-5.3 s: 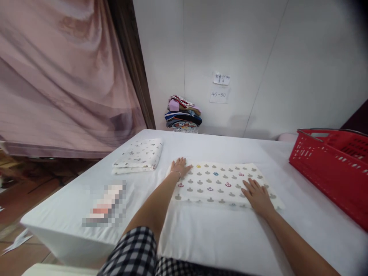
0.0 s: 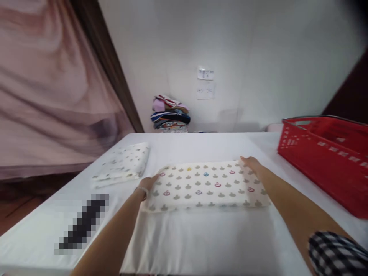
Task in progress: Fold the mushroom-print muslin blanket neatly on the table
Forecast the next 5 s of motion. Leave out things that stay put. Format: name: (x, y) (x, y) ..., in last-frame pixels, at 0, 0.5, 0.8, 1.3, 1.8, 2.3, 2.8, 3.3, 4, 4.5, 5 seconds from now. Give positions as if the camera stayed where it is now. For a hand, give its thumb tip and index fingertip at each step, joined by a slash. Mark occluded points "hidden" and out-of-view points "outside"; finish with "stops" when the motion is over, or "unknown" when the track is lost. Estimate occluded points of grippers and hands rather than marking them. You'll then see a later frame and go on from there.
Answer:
left hand: (158, 175)/(155, 182) (168, 166)/(162, 171) (165, 165)/(159, 167) (163, 165)/(159, 168) (177, 172)/(173, 165) (177, 176)/(172, 167) (174, 185)/(170, 175) (188, 204)/(185, 189) (189, 204)/(197, 195) (156, 207)/(165, 195) (168, 189)/(166, 179)

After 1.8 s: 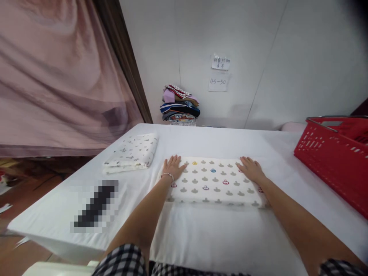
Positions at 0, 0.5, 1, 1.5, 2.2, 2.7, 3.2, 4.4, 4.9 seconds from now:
left hand: (185, 166)/(181, 158) (185, 169)/(180, 160) (182, 178)/(178, 167) (195, 199)/(192, 183) (196, 198)/(204, 190) (163, 198)/(173, 187) (175, 182)/(174, 171) (176, 172)/(169, 165) (169, 160)/(162, 164)
right hand: (239, 166)/(239, 159) (241, 169)/(242, 161) (239, 181)/(239, 172) (228, 198)/(225, 184) (222, 201)/(211, 193) (223, 206)/(211, 196) (221, 206)/(218, 191) (257, 174)/(262, 177) unknown

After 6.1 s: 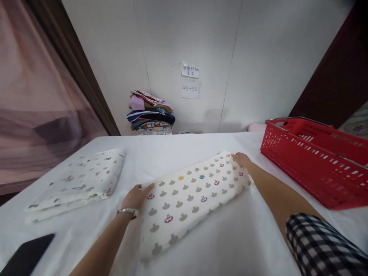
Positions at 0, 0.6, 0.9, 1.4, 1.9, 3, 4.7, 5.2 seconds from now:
mushroom-print muslin blanket: (194, 195) (194, 196) (193, 196) (194, 196) (194, 196) (205, 194) (200, 204) (197, 203)
left hand: (153, 184)/(144, 188) (153, 182)/(147, 185) (152, 182)/(147, 185) (152, 182)/(147, 186) (151, 182)/(148, 186) (151, 196)/(141, 193) (150, 201)/(136, 196) (145, 197)/(135, 189)
right hand: (232, 154)/(234, 157) (220, 155)/(218, 156) (221, 154)/(218, 156) (220, 154)/(215, 155) (217, 157)/(214, 157) (186, 217)/(183, 202) (149, 256)/(147, 237) (139, 266)/(142, 245)

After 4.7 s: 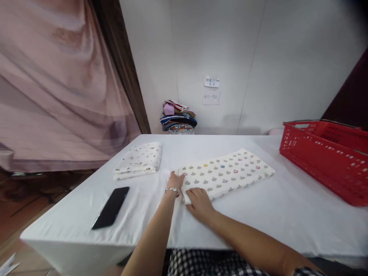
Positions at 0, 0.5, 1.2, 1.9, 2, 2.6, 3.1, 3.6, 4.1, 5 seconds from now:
mushroom-print muslin blanket: (223, 175) (221, 174) (221, 171) (221, 171) (221, 171) (221, 171) (221, 171) (220, 175) (226, 176) (229, 191)
left hand: (184, 175)/(174, 171) (180, 172)/(173, 167) (198, 184)/(196, 176) (198, 184)/(194, 175) (198, 184)/(193, 174) (199, 185)/(194, 175) (199, 185)/(194, 175) (203, 188)/(198, 177) (193, 198)/(203, 186) (193, 180)/(184, 172)
right hand: (187, 205)/(185, 194) (182, 209)/(182, 198) (207, 209)/(202, 200) (257, 169)/(255, 165) (256, 168)/(253, 166) (240, 156)/(240, 152) (244, 153)/(243, 153) (263, 166)/(267, 171) (272, 169)/(273, 170) (218, 180)/(216, 171)

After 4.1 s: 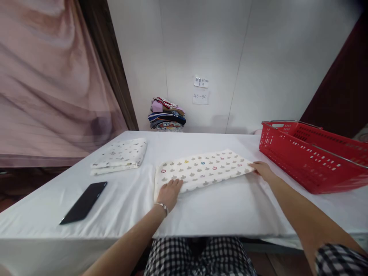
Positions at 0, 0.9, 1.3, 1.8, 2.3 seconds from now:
mushroom-print muslin blanket: (202, 170) (208, 185) stops
left hand: (172, 193)/(183, 182) (173, 176)/(166, 169) (178, 174)/(171, 166) unknown
right hand: (248, 164)/(250, 166) (198, 175)/(197, 167) (198, 176)/(198, 168) (196, 173)/(198, 165) (194, 173)/(196, 165)

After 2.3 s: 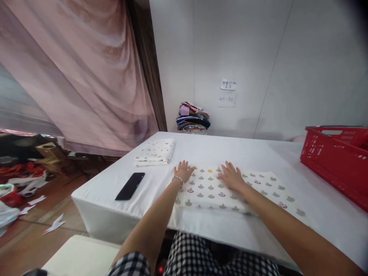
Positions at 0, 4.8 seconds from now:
mushroom-print muslin blanket: (234, 191) (221, 189)
right hand: (218, 175)/(220, 167) (267, 174)/(271, 174)

